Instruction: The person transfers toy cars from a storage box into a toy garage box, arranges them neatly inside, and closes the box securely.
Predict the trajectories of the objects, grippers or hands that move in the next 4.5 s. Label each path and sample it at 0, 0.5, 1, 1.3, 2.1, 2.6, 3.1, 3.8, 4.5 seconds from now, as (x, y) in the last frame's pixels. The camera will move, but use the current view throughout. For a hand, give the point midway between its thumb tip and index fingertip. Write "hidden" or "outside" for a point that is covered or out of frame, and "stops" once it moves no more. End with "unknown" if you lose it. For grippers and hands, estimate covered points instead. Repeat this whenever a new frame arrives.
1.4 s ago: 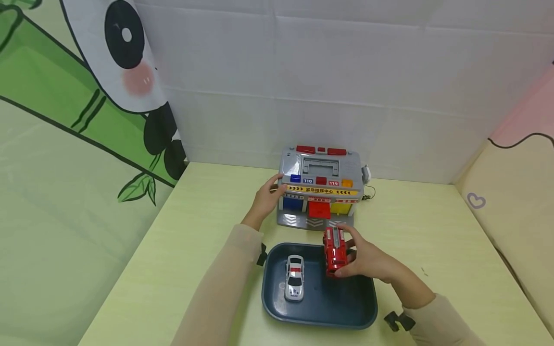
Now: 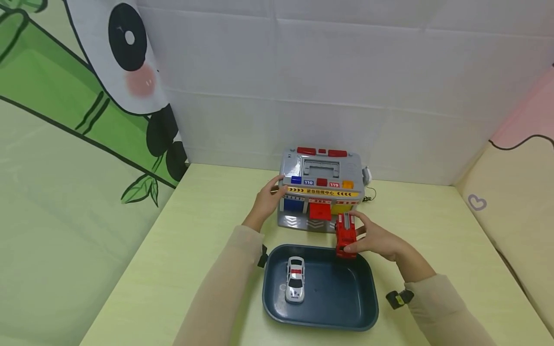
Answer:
red toy fire truck: (346, 235) (345, 231) (340, 227) (336, 226) (330, 226) (326, 227) (317, 234) (316, 231) (319, 222)
right hand: (338, 228) (338, 222) (331, 218) (329, 217) (324, 218) (320, 220) (308, 227) (312, 226) (318, 221)

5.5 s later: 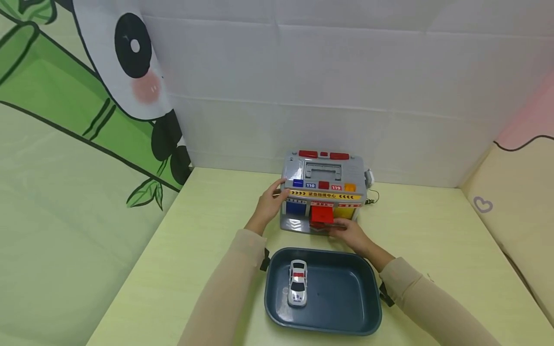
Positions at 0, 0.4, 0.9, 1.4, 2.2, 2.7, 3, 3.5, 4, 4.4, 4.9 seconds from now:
right hand: (320, 227) (320, 227) (320, 225) (319, 223) (325, 216) (323, 217) (320, 211) (322, 206) stops

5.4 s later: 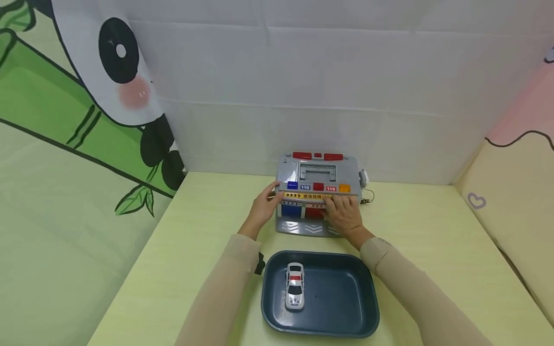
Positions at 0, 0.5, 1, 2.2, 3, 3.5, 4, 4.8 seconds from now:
right hand: (315, 202) (317, 202) (320, 205) (336, 197) (340, 193) stops

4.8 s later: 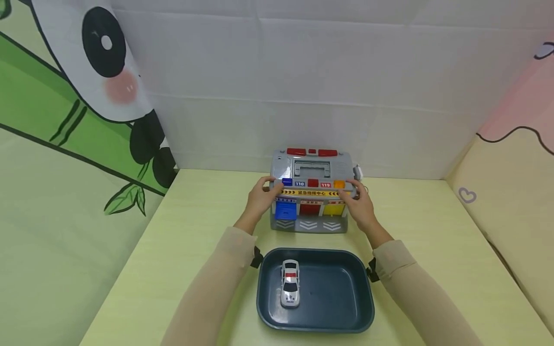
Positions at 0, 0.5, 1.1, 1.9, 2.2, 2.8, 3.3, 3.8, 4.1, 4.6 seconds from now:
left hand: (271, 181) (270, 185) (268, 192) (273, 218) (279, 233) (284, 258) (285, 267) (285, 268) stops

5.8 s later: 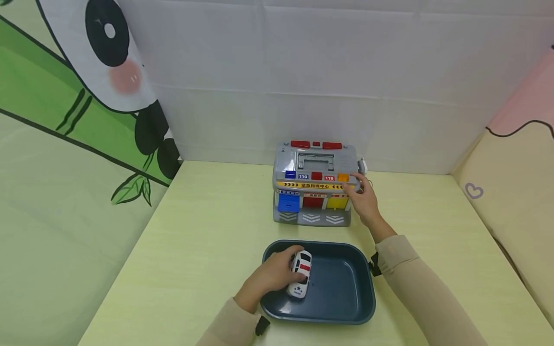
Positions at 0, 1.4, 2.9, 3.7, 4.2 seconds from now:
white toy police car: (300, 274) (282, 242) (285, 224) (288, 221) (287, 219)
left hand: (296, 262) (274, 230) (278, 210) (275, 210) (273, 208)

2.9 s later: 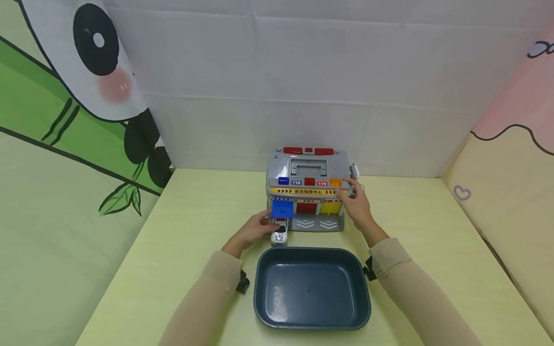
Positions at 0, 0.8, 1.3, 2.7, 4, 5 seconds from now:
left hand: (272, 216) (269, 216) (267, 214) (266, 210) (257, 186) (271, 191)

